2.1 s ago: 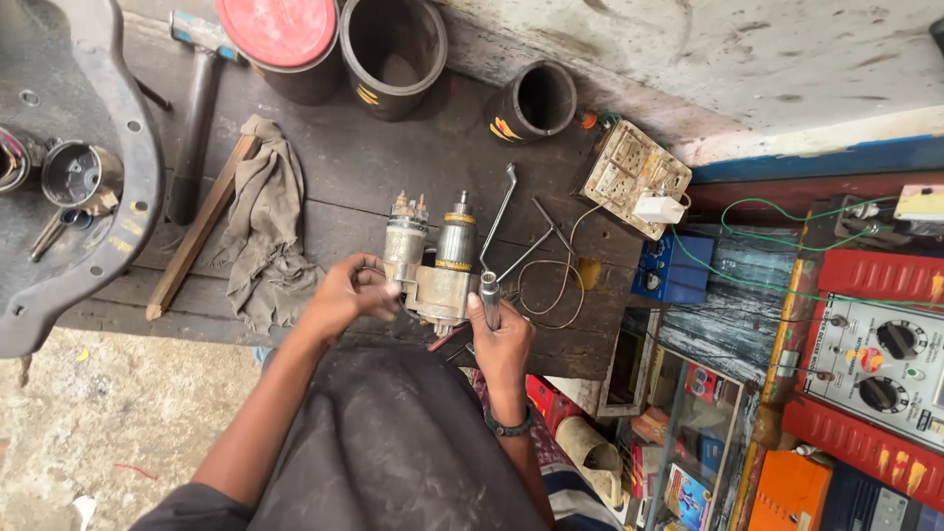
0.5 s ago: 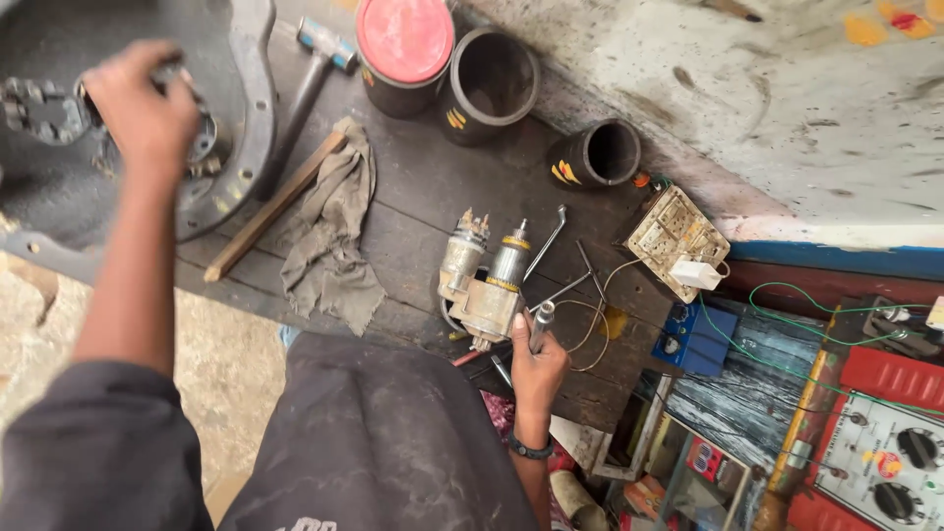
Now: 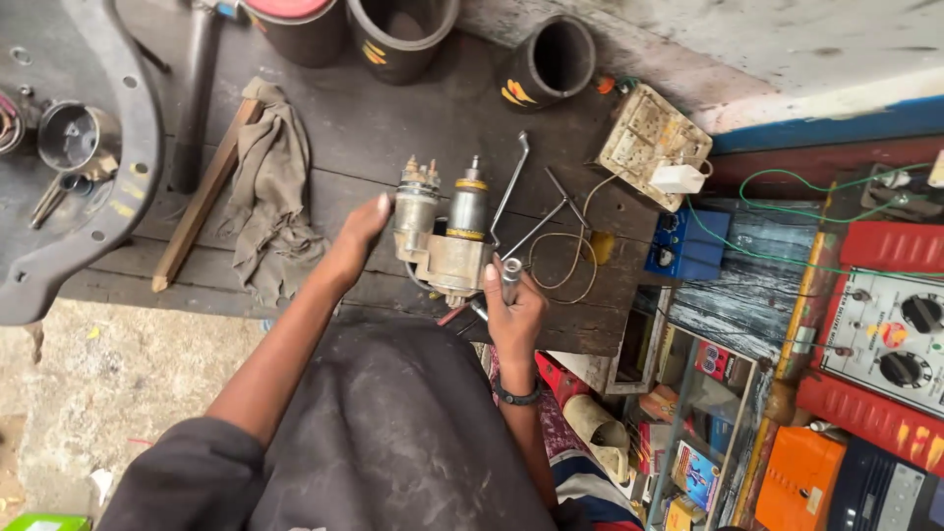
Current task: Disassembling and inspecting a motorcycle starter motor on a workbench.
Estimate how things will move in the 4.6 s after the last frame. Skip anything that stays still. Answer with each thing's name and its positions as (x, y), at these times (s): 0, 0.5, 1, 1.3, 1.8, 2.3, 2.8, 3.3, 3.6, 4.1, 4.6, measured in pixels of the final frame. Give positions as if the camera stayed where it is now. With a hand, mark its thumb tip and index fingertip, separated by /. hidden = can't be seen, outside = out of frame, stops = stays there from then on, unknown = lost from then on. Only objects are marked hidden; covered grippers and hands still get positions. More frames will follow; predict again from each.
starter motor with solenoid and exposed armature: (447, 236) (444, 237) (398, 252) (433, 255) (456, 235) (467, 250) (473, 251) (460, 249) (458, 239) (459, 233) (477, 235)
long chrome L-shaped socket wrench: (501, 292) (501, 301) (473, 302) (486, 301) (519, 284) (523, 295) (516, 282) (515, 250) (507, 241) (536, 296) (495, 330)
left hand: (388, 202)/(402, 198) (417, 211)/(435, 193) (391, 281)/(379, 227) (464, 285)/(424, 232) (522, 266)/(514, 216) (496, 256)/(498, 199) (485, 230)/(482, 180) (449, 223)/(453, 183) (453, 215)/(435, 168) (455, 210)/(435, 147) (473, 242)/(496, 186)
right hand: (491, 271)/(496, 259) (486, 278)/(485, 263) (457, 288)/(461, 260) (451, 300)/(462, 241) (517, 265)/(507, 252) (516, 264)/(509, 267) (514, 256)/(507, 265) (497, 231)/(487, 251) (503, 219)/(499, 248) (518, 272)/(511, 279) (481, 326)/(502, 290)

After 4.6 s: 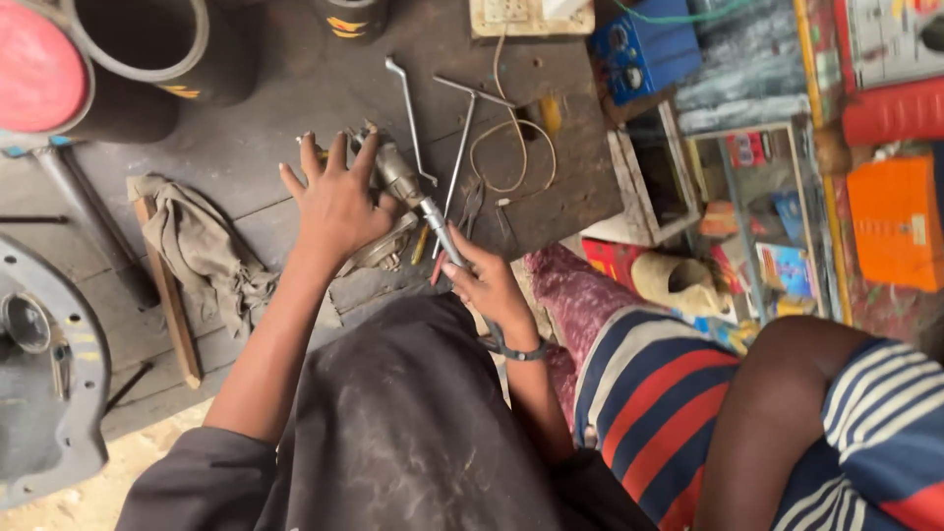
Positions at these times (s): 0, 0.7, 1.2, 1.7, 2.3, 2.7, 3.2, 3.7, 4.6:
starter motor with solenoid and exposed armature: (376, 199) (365, 207) (364, 205) (360, 199) (354, 202) (348, 198) (346, 197) (342, 200) (345, 205)
long chrome L-shaped socket wrench: (462, 268) (450, 302) (452, 305) (446, 294) (453, 293) (441, 294) (439, 302) (444, 294) (449, 303)
left hand: (385, 205)/(368, 139) (387, 225)/(363, 146) (417, 219)/(357, 141) (407, 195)/(362, 137) (406, 196)/(368, 135) (401, 192)/(387, 167) (398, 194)/(387, 173) (396, 194)/(381, 176) (415, 273)/(421, 245)
right hand: (446, 274)/(445, 228) (434, 282)/(418, 252) (486, 355)/(439, 320) (459, 364)/(455, 363) (471, 362)/(464, 352) (443, 363)/(445, 356) (452, 359)/(452, 362) (462, 354)/(458, 349) (464, 354)/(461, 348)

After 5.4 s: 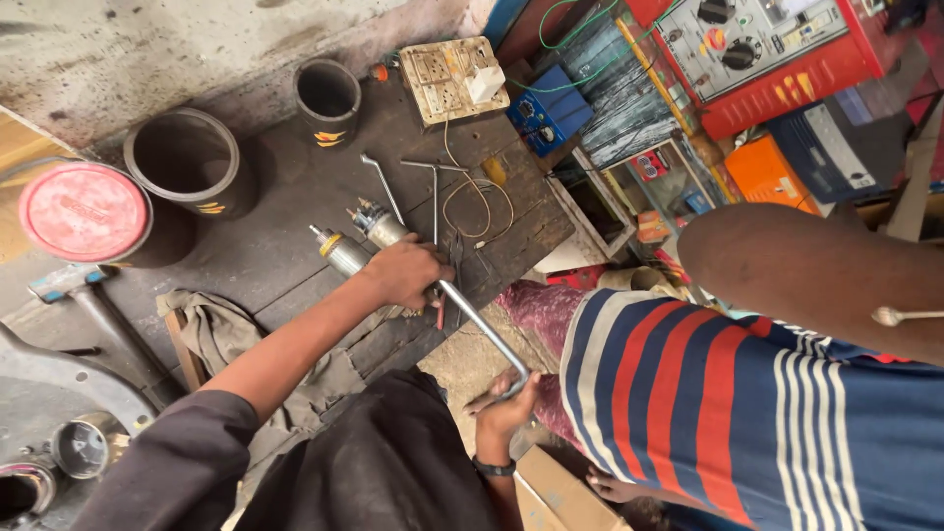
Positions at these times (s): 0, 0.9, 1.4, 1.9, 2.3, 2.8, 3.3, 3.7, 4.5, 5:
starter motor with solenoid and exposed armature: (372, 255) (367, 259) (372, 265) (368, 262) (367, 264) (368, 260) (383, 268) (388, 278) (396, 275) (375, 268)
long chrome L-shaped socket wrench: (482, 324) (489, 304) (496, 308) (491, 298) (496, 300) (498, 287) (479, 282) (478, 291) (457, 361) (411, 363)
left hand: (431, 304)/(440, 286) (425, 289)/(414, 245) (421, 288)/(416, 257) (416, 288)/(409, 266) (416, 283)/(417, 262) (420, 275)/(419, 252) (444, 239)/(422, 224) (436, 224)/(395, 239) (410, 281)/(402, 255) (368, 295)/(364, 281)
right hand: (540, 376)/(509, 383) (556, 350)/(535, 359) (563, 350)/(547, 344) (570, 345)/(553, 345) (572, 334)/(556, 339) (575, 319)/(566, 320) (554, 316)/(541, 327) (548, 318)/(536, 336) (494, 398)/(502, 399) (450, 419)/(459, 415)

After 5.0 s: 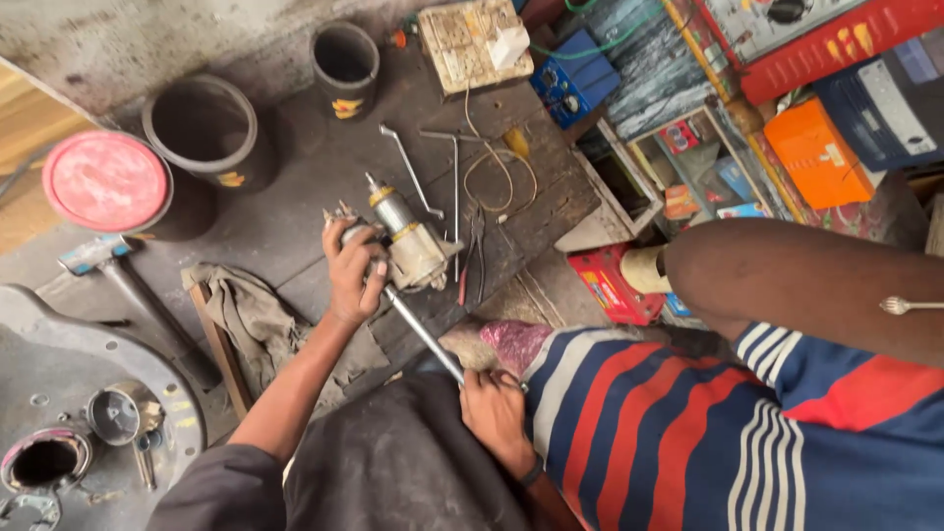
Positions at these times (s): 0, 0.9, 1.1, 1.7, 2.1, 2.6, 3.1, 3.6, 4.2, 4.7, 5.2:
starter motor with solenoid and exposed armature: (391, 240) (396, 242) (396, 240) (389, 242) (381, 241) (345, 276) (337, 276) (336, 266) (336, 276) (332, 273) (322, 268)
long chrome L-shaped socket wrench: (425, 335) (425, 340) (427, 337) (405, 358) (423, 364) (446, 356) (433, 364) (413, 357) (405, 363) (426, 352) (425, 355)
left hand: (385, 267)/(381, 253) (374, 254)/(386, 233) (375, 255)/(384, 226) (374, 245)/(344, 222) (366, 258)/(356, 225) (328, 306)/(319, 255) (326, 286)/(319, 277) (329, 271)/(302, 268) (333, 287)/(312, 292) (329, 277)/(310, 272) (370, 263)/(343, 236)
right hand: (463, 388)/(471, 385) (461, 395)/(466, 380) (464, 390)/(467, 373) (444, 381)/(444, 374) (452, 387)/(445, 382) (469, 380)/(463, 375) (463, 402)/(463, 392) (446, 394)/(446, 384) (433, 390)/(434, 378) (449, 388)/(452, 381) (454, 396)/(459, 391)

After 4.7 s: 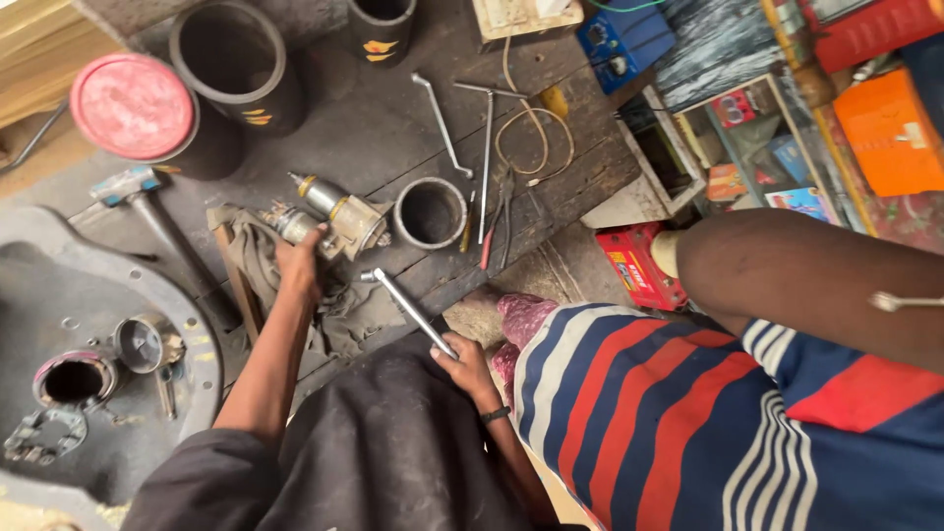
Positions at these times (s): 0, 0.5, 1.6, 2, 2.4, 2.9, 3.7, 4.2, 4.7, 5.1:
long chrome L-shaped socket wrench: (415, 313) (413, 316) (437, 347) (422, 387) (408, 378) (410, 307) (411, 280) (417, 279) (423, 290) (412, 289)
left hand: (320, 224)/(302, 217) (365, 216)/(339, 183) (375, 314)/(370, 297) (360, 309)/(373, 315) (360, 320)/(374, 324) (389, 254)/(398, 255) (382, 252)/(382, 244) (392, 275)/(398, 251) (410, 305)/(419, 299) (375, 218)/(370, 211)
right hand: (433, 351)/(437, 345) (438, 360)/(443, 355) (459, 381)/(460, 376) (452, 427)/(451, 418) (442, 435)/(435, 432) (435, 348)/(422, 347) (436, 313)/(423, 316) (439, 320)/(422, 310) (434, 346)/(423, 348) (416, 352)/(429, 366)

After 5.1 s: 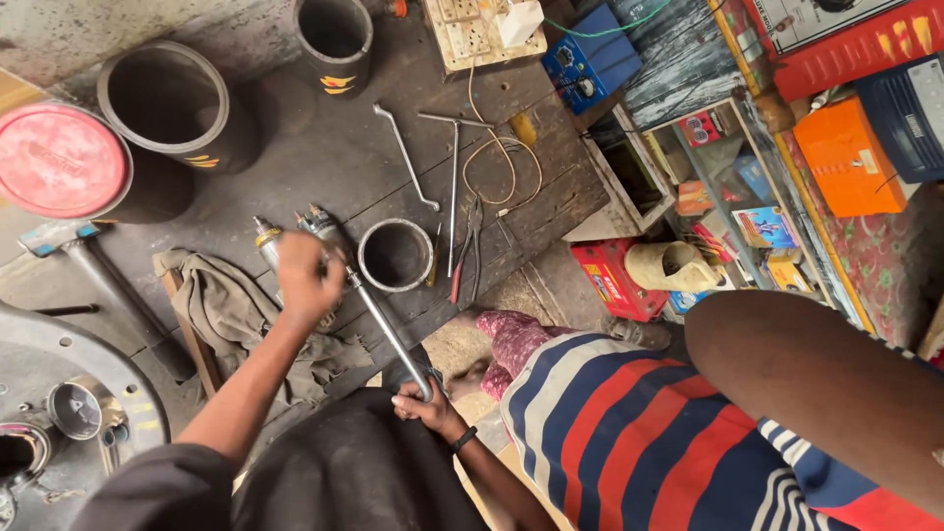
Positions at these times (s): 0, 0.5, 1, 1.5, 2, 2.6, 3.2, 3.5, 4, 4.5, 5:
starter motor with solenoid and exposed armature: (304, 257) (302, 260) (300, 261) (297, 267) (295, 280) (304, 281) (299, 276) (297, 275) (315, 286) stops
long chrome L-shaped socket wrench: (389, 333) (391, 331) (384, 344) (389, 347) (393, 348) (401, 349) (401, 335) (398, 334) (401, 330) (391, 339) (418, 324)
left hand: (349, 267)/(342, 259) (352, 242)/(343, 227) (344, 252)/(338, 236) (342, 259)/(335, 249) (338, 262)/(322, 250) (333, 265)/(319, 223) (330, 255)/(321, 233) (320, 256)/(315, 245) (356, 266)/(276, 250) (412, 415)/(388, 381) (460, 382)/(442, 380)
right hand: (395, 401)/(410, 413) (396, 398)/(408, 411) (392, 436)/(405, 420) (413, 437)/(416, 419) (422, 434)/(415, 421) (422, 441)/(419, 429) (423, 383)/(423, 395) (409, 369)/(416, 380) (406, 369)/(398, 355) (421, 336)/(395, 362) (408, 343)/(415, 331)

